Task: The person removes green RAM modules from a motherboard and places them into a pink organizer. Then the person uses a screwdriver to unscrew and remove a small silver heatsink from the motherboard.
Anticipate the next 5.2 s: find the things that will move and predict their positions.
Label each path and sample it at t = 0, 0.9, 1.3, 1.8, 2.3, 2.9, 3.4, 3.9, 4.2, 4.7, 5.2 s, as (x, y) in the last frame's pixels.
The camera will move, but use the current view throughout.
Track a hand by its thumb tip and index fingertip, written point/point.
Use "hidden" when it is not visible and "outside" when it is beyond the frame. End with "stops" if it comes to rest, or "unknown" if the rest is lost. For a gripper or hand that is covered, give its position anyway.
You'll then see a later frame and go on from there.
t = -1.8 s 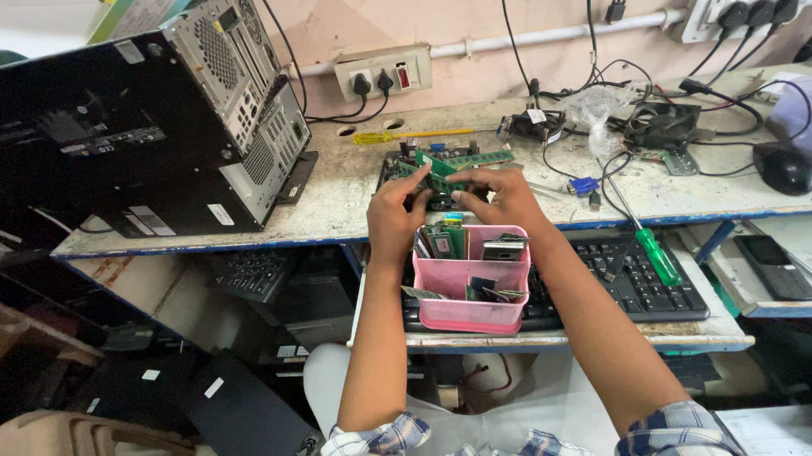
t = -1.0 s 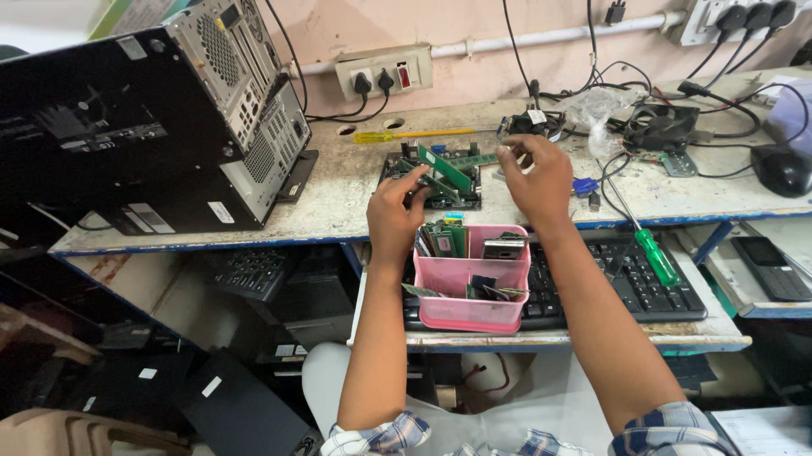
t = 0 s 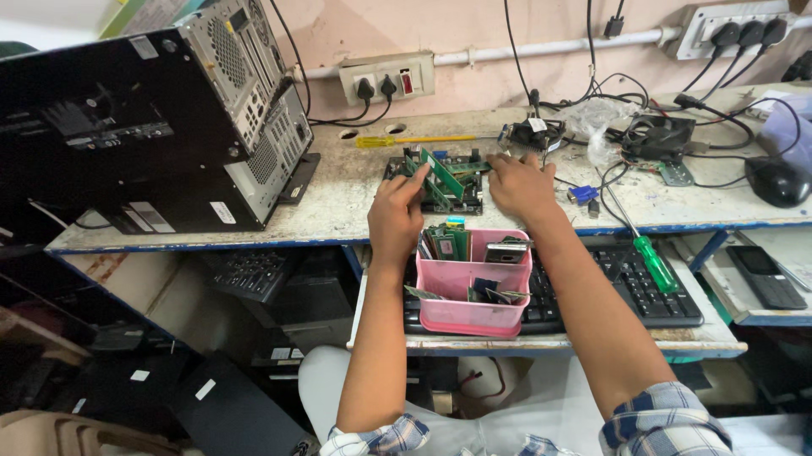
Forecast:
green RAM stick with white sticker: hidden hidden hidden hidden hidden hidden hidden hidden hidden (465, 243) (474, 210)
right hand: (494, 174)/(491, 157) (475, 174)/(479, 156) (473, 176)/(471, 158) (475, 184)/(470, 163) (471, 185)/(464, 163) (468, 192)/(463, 164) (467, 187)/(467, 158) (471, 169)/(477, 147) (476, 194)/(482, 195) (469, 238)/(468, 228) (499, 175)/(502, 175)

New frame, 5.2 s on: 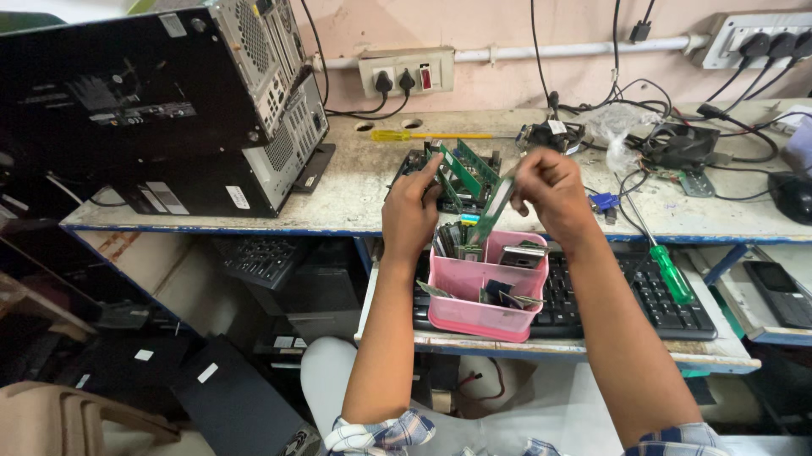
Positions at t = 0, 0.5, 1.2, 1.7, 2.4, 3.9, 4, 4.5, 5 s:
green RAM stick with black chips: (448, 190) (447, 188) (448, 188) (452, 182) (458, 189) (459, 186) (461, 189) (454, 185) (430, 169)
green RAM stick with white label: (459, 171) (458, 173) (468, 181) (468, 179) (470, 180) (471, 182) (472, 182) (469, 177) (439, 155)
green RAM stick with white sticker: (492, 210) (491, 140) (469, 154) (476, 153) (477, 143) (470, 156) (468, 155) (479, 151) (525, 201)
left hand: (436, 188)/(441, 153) (436, 190)/(432, 150) (437, 191)/(414, 142) (440, 189)/(426, 144) (440, 189)/(437, 155) (443, 188)/(445, 178) (443, 187)/(446, 177) (438, 182)/(440, 173) (415, 171)/(416, 161)
right hand: (520, 176)/(523, 177) (528, 157)/(529, 138) (507, 156)/(505, 142) (509, 156)/(507, 141) (511, 155)/(513, 142) (505, 166)/(505, 151) (505, 169)/(500, 152) (518, 151)/(521, 147) (526, 160)/(543, 142)

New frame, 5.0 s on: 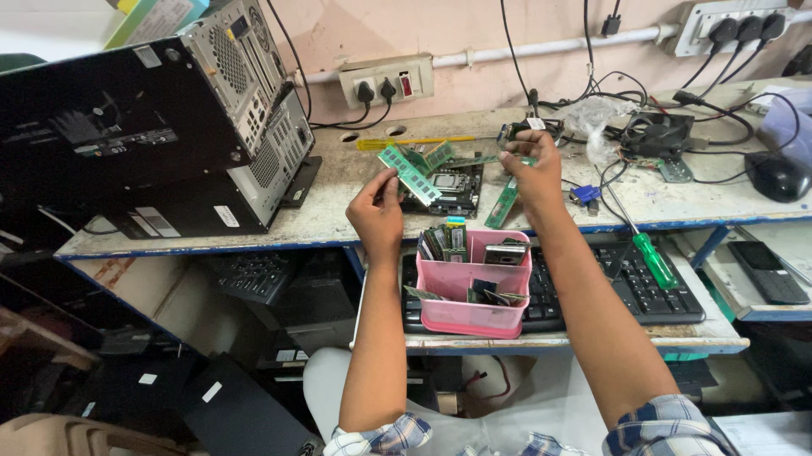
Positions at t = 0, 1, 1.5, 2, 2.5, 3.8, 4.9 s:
green RAM stick with black chips: (409, 175) (426, 182) (437, 188) (434, 190) (428, 188) (404, 179) (388, 183)
green RAM stick with white label: (416, 161) (435, 167) (450, 171) (446, 172) (441, 166) (400, 167) (373, 178)
dark green RAM stick: (438, 156) (438, 156) (438, 156) (470, 173) (460, 175) (474, 170) (543, 138)
green RAM stick with white sticker: (506, 199) (488, 204) (507, 213) stops
green RAM stick: (472, 161) (504, 163) (519, 170) hidden hidden (543, 161) (526, 211)
left hand: (395, 178)/(395, 169) (411, 183)/(412, 172) (423, 187)/(424, 176) (421, 186)/(425, 175) (423, 190)/(417, 172) (411, 180)/(400, 169) (387, 185)/(372, 161)
right hand: (503, 159)/(519, 140) (507, 160)/(518, 127) (524, 145)/(536, 120) (461, 182)/(471, 176) (460, 184)/(469, 175) (478, 166)/(482, 166) (601, 124)/(574, 118)

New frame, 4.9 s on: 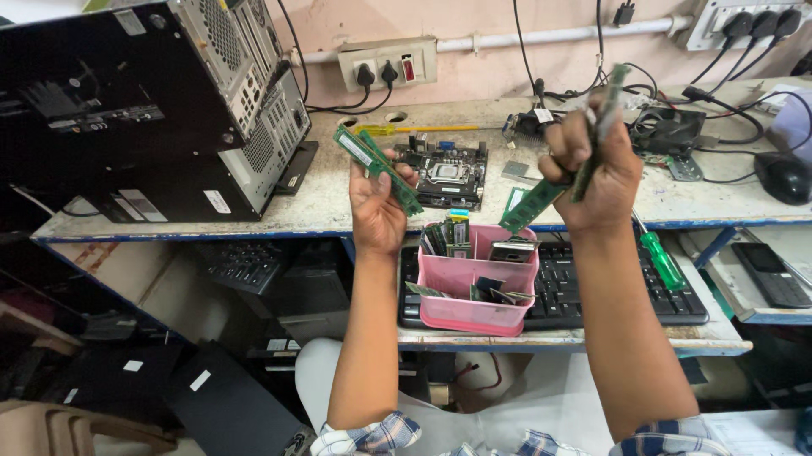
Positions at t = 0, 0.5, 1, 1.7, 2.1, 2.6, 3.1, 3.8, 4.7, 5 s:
green RAM stick with black chips: (391, 172) (401, 172) (410, 172) (394, 174) (439, 188) hidden hidden hidden hidden hidden
green RAM stick with white label: (374, 166) (386, 171) (396, 172) (382, 178) (427, 188) hidden hidden hidden hidden hidden
dark green RAM stick: (599, 130) (536, 154) hidden hidden hidden hidden hidden hidden hidden hidden
green RAM stick with white sticker: (514, 204) (514, 204) (514, 204) (514, 204) (514, 204) (514, 204) (515, 198) (486, 233) (457, 260) hidden
green RAM stick: (533, 205) (523, 219) (506, 227) (506, 227) (506, 227) (506, 227) (506, 227) hidden hidden hidden
left hand: (389, 175)/(373, 148) (400, 181)/(388, 149) (411, 190)/(402, 140) (400, 186)/(384, 144) (444, 209)/(451, 159) (392, 164)/(420, 169) (424, 177)/(418, 179) (433, 187)/(424, 188) stops
right hand: (621, 116)/(592, 109) (542, 142)/(530, 136) (530, 196)/(485, 185) (505, 158)/(516, 163) (507, 157)/(519, 163) (505, 174)/(519, 171) (479, 209)/(511, 183) (471, 235)/(507, 205) (425, 235)/(448, 217) (449, 270)/(473, 215)

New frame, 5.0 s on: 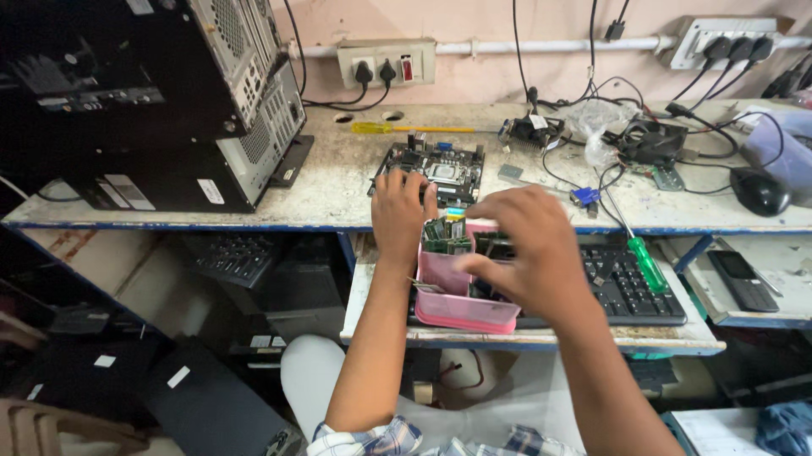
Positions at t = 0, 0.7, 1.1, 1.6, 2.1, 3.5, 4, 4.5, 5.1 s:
pink plastic organizer: (468, 280) (543, 255) (731, 182) (695, 159) stops
small square processor chip: (510, 171) (510, 171) (510, 171) (510, 171) (510, 171) (475, 266) (446, 278) (441, 272) (449, 274)
metal tweezers: (539, 186) (539, 186) (539, 186) (539, 186) (539, 186) (499, 296) (539, 250) (502, 275) (500, 277)
left hand: (435, 190)/(423, 189) (435, 193)/(424, 192) (435, 192)/(423, 190) (436, 192)/(424, 188) (442, 191)/(430, 187) (461, 268)/(465, 264) (432, 266)/(442, 261) (440, 271)/(444, 253) (450, 282)/(449, 253)
right hand: (452, 270)/(477, 216) (558, 285)/(622, 214) (721, 200)/outside (694, 168)/outside (539, 184)/(543, 177) (471, 282)/(480, 250) (530, 250)/(508, 254) (486, 269)/(482, 266) (496, 275)/(488, 266)

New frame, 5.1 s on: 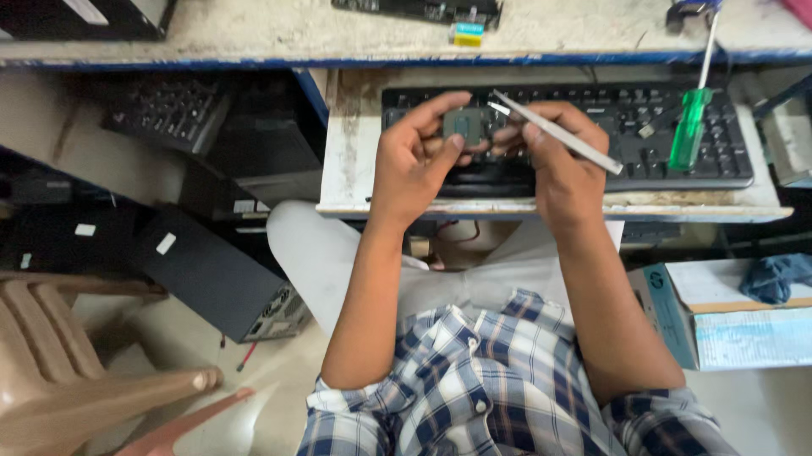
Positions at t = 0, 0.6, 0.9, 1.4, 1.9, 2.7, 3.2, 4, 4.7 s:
small square processor chip: (463, 127) (466, 138) (466, 139) (469, 139) (470, 137) (472, 138) stops
metal tweezers: (556, 132) (537, 152) (535, 151) (542, 145) (548, 145) (554, 145) (557, 146) (563, 144) (555, 148)
left hand: (462, 138)/(463, 95) (463, 147)/(468, 108) (464, 149)/(468, 110) (465, 148)/(469, 110) stops
right hand: (529, 128)/(518, 114) (513, 149)/(512, 135) (510, 152)/(512, 139) (512, 150)/(515, 136) stops

